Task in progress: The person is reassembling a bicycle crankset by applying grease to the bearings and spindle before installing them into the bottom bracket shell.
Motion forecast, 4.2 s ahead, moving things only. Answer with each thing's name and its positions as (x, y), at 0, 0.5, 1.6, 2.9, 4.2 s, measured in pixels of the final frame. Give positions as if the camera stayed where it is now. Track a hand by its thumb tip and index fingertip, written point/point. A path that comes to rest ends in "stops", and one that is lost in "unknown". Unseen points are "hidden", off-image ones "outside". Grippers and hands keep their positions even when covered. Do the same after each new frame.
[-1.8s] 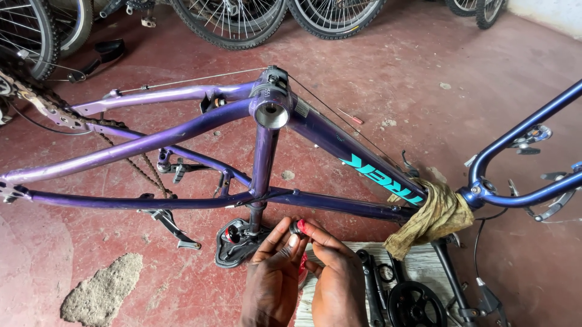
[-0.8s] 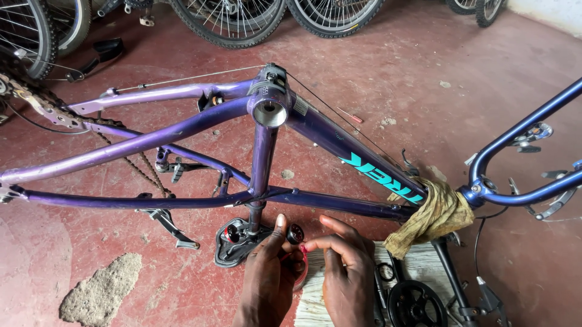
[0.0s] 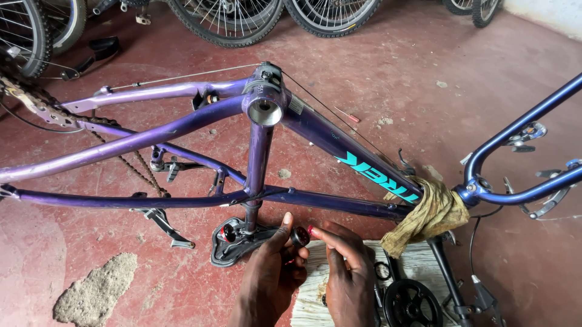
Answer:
round metal bearing cup: (299, 236) (304, 238) (311, 313) (309, 313) hidden
left hand: (284, 219)/(301, 237) (288, 217)/(302, 237) (326, 325)/(318, 303) (355, 293)/(358, 285) (324, 298)/(329, 293)
right hand: (331, 253)/(313, 235) (341, 248)/(319, 251) (377, 293)/(375, 283) (368, 295)/(392, 247) (350, 287)/(401, 258)

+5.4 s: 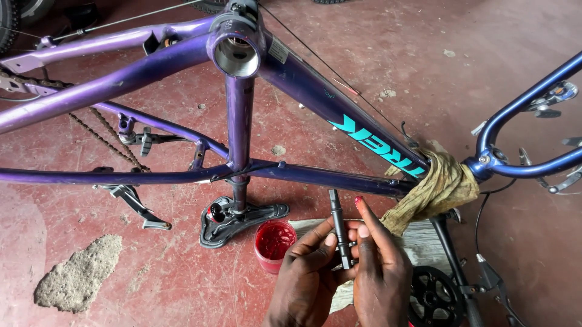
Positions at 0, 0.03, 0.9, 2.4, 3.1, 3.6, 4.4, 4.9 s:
dark steel spindle: (339, 229) (339, 229) (341, 228) (341, 221) (345, 227) (253, 216) (248, 229) (255, 225)
left hand: (333, 239)/(346, 220) (333, 238)/(345, 219) (336, 241)/(339, 220) (338, 236)/(338, 213) (339, 240)/(341, 219) (249, 229)/(250, 207) (244, 242)/(246, 222) (252, 237)/(251, 218)
right hand: (362, 235)/(360, 204) (361, 235)/(359, 204) (362, 247)/(347, 216) (360, 235)/(343, 200) (362, 231)/(360, 203) (280, 270)/(292, 245) (280, 271)/(282, 259) (285, 274)/(296, 253)

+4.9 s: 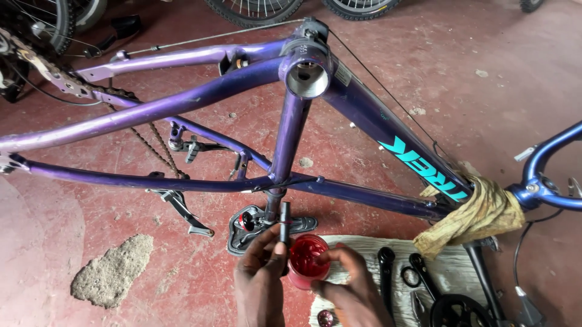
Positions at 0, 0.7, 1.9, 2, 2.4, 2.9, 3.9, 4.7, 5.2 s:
dark steel spindle: (284, 236) (338, 251) (356, 250) (356, 250) (348, 251) (349, 251) (345, 247) (340, 250) (338, 251)
left hand: (281, 249)/(280, 229) (341, 264)/(334, 243) (361, 262)/(350, 243) (361, 263)/(349, 244) (359, 264)/(350, 247) (364, 266)/(344, 247) (360, 262)/(347, 244) (362, 265)/(336, 249) (356, 270)/(336, 250)
right hand: (310, 288)/(321, 267) (355, 257)/(342, 233) (378, 269)/(354, 228) (378, 270)/(353, 232) (379, 266)/(354, 245) (380, 268)/(354, 237) (368, 264)/(347, 242) (375, 277)/(344, 235) (378, 267)/(352, 235)

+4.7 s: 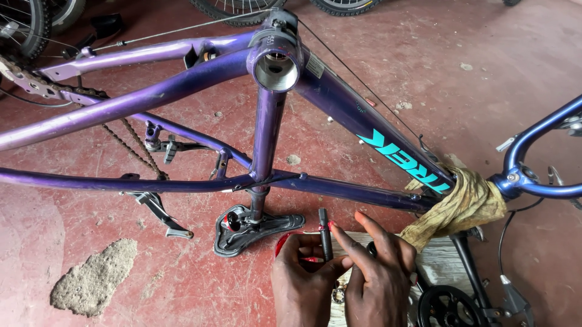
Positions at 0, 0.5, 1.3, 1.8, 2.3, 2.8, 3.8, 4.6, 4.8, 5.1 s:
dark steel spindle: (327, 247) (325, 248) (331, 250) (336, 245) (335, 246) (342, 251) (332, 242) (316, 231) (273, 226) (255, 238)
caged ball bearing ring: (338, 295) (338, 295) (338, 295) (345, 288) (352, 281) (365, 233) (365, 236) (329, 224) (279, 218) (256, 230)
left hand: (350, 262)/(324, 246) (343, 267)/(323, 247) (342, 261)/(331, 246) (342, 259)/(337, 241) (337, 262)/(337, 243) (343, 269)/(344, 246) (330, 257)/(343, 234) (316, 246)/(321, 222) (279, 234)/(276, 217) (256, 252)/(259, 234)
right hand: (362, 273)/(330, 232) (364, 264)/(338, 232) (393, 272)/(397, 251) (328, 300)/(351, 268) (356, 274)/(372, 255) (373, 235)/(373, 214) (374, 238)/(373, 205) (350, 238)/(365, 200) (326, 261)/(328, 242) (271, 285)/(289, 254)

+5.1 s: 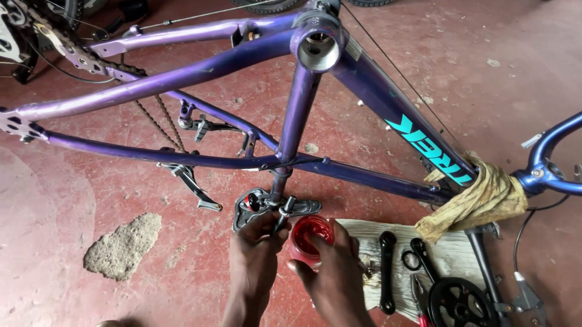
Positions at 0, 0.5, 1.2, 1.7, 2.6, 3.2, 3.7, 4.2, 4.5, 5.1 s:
dark steel spindle: (280, 221) (288, 226) (293, 227) (327, 210) hidden hidden hidden hidden hidden hidden
caged ball bearing ring: (285, 212) (291, 217) (298, 218) (341, 190) hidden hidden hidden hidden hidden hidden
left hand: (281, 234)/(284, 217) (286, 241)/(288, 221) (294, 243)/(295, 219) (329, 236)/(335, 205) unknown
right hand: (292, 267)/(310, 239) (292, 255)/(302, 244) (318, 268)/(328, 244) (416, 226)/(401, 201) unknown

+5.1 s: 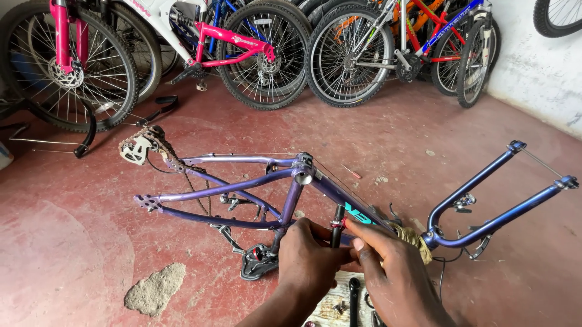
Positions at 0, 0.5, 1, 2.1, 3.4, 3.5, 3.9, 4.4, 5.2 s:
caged ball bearing ring: (337, 224) (340, 228) (342, 235) (346, 226) (358, 246) (358, 245) (357, 237) (355, 231) (353, 227)
left hand: (359, 251)/(328, 247) (339, 254)/(321, 244) (322, 251)/(321, 240) (331, 238)/(334, 234) (340, 251)/(328, 235) (337, 245)/(326, 233) (335, 229)/(337, 240) (324, 226)/(337, 236) (325, 235)/(334, 239)
right hand: (361, 248)/(350, 224) (370, 245)/(348, 228) (378, 251)/(351, 227) (379, 237)/(348, 221) (381, 242)/(355, 243) (382, 242)/(355, 239) (388, 243)/(352, 239) (395, 238)/(360, 235) (391, 231)/(362, 213)

